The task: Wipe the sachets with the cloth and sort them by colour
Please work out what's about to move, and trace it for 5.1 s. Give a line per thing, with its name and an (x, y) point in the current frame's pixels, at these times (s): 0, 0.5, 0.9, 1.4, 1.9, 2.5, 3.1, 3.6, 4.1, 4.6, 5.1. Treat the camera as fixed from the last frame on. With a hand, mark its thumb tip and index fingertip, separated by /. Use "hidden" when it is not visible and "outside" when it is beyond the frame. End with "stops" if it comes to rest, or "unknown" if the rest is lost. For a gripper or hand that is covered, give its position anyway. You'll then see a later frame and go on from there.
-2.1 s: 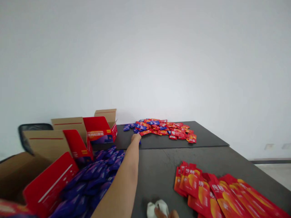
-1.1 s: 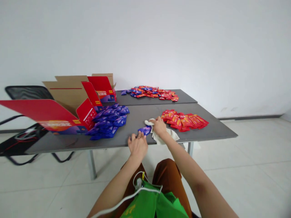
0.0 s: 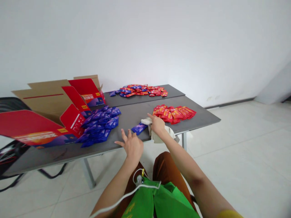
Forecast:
white cloth: (158, 130) (146, 131) (147, 130) (148, 127) (144, 134) (156, 128) (156, 127) (153, 125) (147, 122) (156, 127) (150, 131)
blue sachet: (139, 128) (135, 123) (133, 130) (132, 128) (115, 117) (90, 101) (116, 108) hidden hidden hidden hidden
red sachet: hidden hidden hidden hidden hidden hidden hidden hidden hidden (139, 112) (133, 132)
left hand: (136, 139)/(135, 132) (131, 127)/(134, 127) (131, 130)/(134, 129) (130, 134)/(133, 128) unknown
right hand: (152, 122)/(149, 114) (148, 124)/(141, 116) (137, 122)/(133, 121) (140, 123)/(133, 121) (137, 132)/(129, 131) (148, 120)/(144, 117) (149, 121)/(145, 118) (150, 123)/(143, 118) (150, 126)/(144, 119) (151, 122)/(145, 116) (142, 126)/(137, 123)

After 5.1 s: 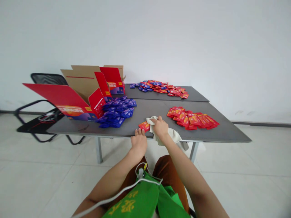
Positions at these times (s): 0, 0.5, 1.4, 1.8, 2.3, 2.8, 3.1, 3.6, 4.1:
white cloth: (161, 130) (163, 130) (162, 124) (149, 133) (152, 131) (151, 133) (158, 125) (160, 138) hidden
red sachet: (145, 127) (144, 126) (149, 123) (144, 117) (141, 122) (142, 120) (141, 124) (165, 119) (189, 115)
left hand: (144, 137)/(146, 129) (139, 135)/(144, 131) (147, 128)/(145, 123) (140, 121)/(142, 121) (139, 123)/(141, 125) (138, 123)/(140, 125) (138, 125)/(141, 126) unknown
right hand: (155, 123)/(151, 119) (152, 123)/(148, 120) (164, 123)/(156, 114) (146, 129)/(141, 120) (146, 126)/(139, 123) (145, 130)/(138, 129) (150, 120)/(145, 118) (148, 130)/(148, 125) unknown

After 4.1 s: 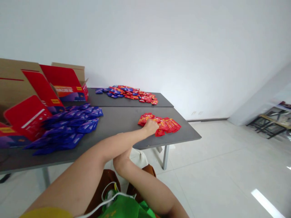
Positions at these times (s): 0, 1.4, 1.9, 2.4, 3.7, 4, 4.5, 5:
white cloth: hidden (126, 130) (136, 137) (126, 145) (133, 134) (132, 135) (122, 147) (125, 141)
blue sachet: hidden (112, 93) (112, 106) (113, 134) (115, 139) (116, 138) (118, 130) (111, 145)
left hand: (156, 125)/(155, 127) (118, 97)/(115, 95) unknown

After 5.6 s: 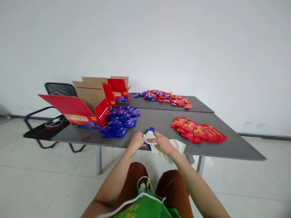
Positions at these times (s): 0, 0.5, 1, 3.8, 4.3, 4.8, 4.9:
white cloth: (161, 145) (167, 140) (170, 142) (160, 135) (167, 137) stops
blue sachet: (149, 134) (146, 136) (121, 100) hidden hidden hidden hidden
blue sachet: hidden hidden hidden (150, 99) (152, 119) (154, 110) (156, 107)
red sachet: hidden hidden hidden (153, 103) (157, 120) (158, 111) (158, 111)
left hand: (145, 138)/(146, 140) (146, 137)/(136, 129) (117, 103)/(118, 101) (153, 97)/(151, 98) (154, 115)/(151, 116) (157, 107)/(154, 108) (156, 107)/(155, 108)
right hand: (156, 141)/(147, 138) (161, 134)/(154, 129) (163, 136)/(156, 129) (161, 138)/(155, 129) (162, 136)/(157, 129) (162, 134)/(158, 131) (162, 133)/(158, 130)

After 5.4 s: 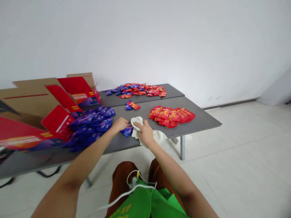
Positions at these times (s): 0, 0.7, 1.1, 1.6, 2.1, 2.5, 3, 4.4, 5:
white cloth: (143, 131) (137, 136) (138, 135) (144, 132) (129, 141) (134, 138) (136, 140) (145, 138) (145, 138)
blue sachet: (127, 131) (124, 141) (123, 140) (125, 133) (132, 133) (120, 144) (121, 144) (110, 111) hidden
left hand: (131, 123)/(130, 123) (124, 144)/(121, 136) (125, 145)/(120, 136) (119, 140)/(118, 140) (119, 139)/(122, 138) (118, 140)/(122, 137) (116, 138)/(120, 136) (107, 108)/(111, 107) (140, 108)/(140, 104)
right hand: (141, 130)/(134, 122) (129, 136)/(122, 134) (130, 135)/(124, 132) (137, 128)/(130, 124) (122, 141)/(112, 137) (127, 139)/(118, 135) (131, 139)/(121, 136) (139, 132)/(134, 128) (139, 131)/(135, 128)

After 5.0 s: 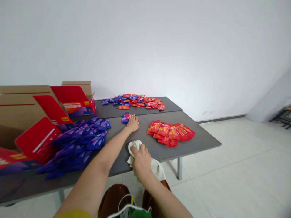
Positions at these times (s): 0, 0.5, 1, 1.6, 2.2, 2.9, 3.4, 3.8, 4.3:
white cloth: (143, 160) (133, 160) (131, 165) (133, 154) (133, 149) (149, 157) (146, 163) (148, 164) (136, 174)
red sachet: (133, 119) (127, 130) (117, 150) (116, 165) (116, 159) (120, 163) (118, 167) (110, 165) (152, 121)
right hand: (136, 152)/(132, 147) (141, 159)/(135, 140) (122, 157)/(116, 152) (122, 154)/(115, 153) (128, 145)/(118, 143) (132, 153)/(127, 149) (129, 161)/(122, 157) (134, 157)/(131, 153) (116, 170)/(115, 165)

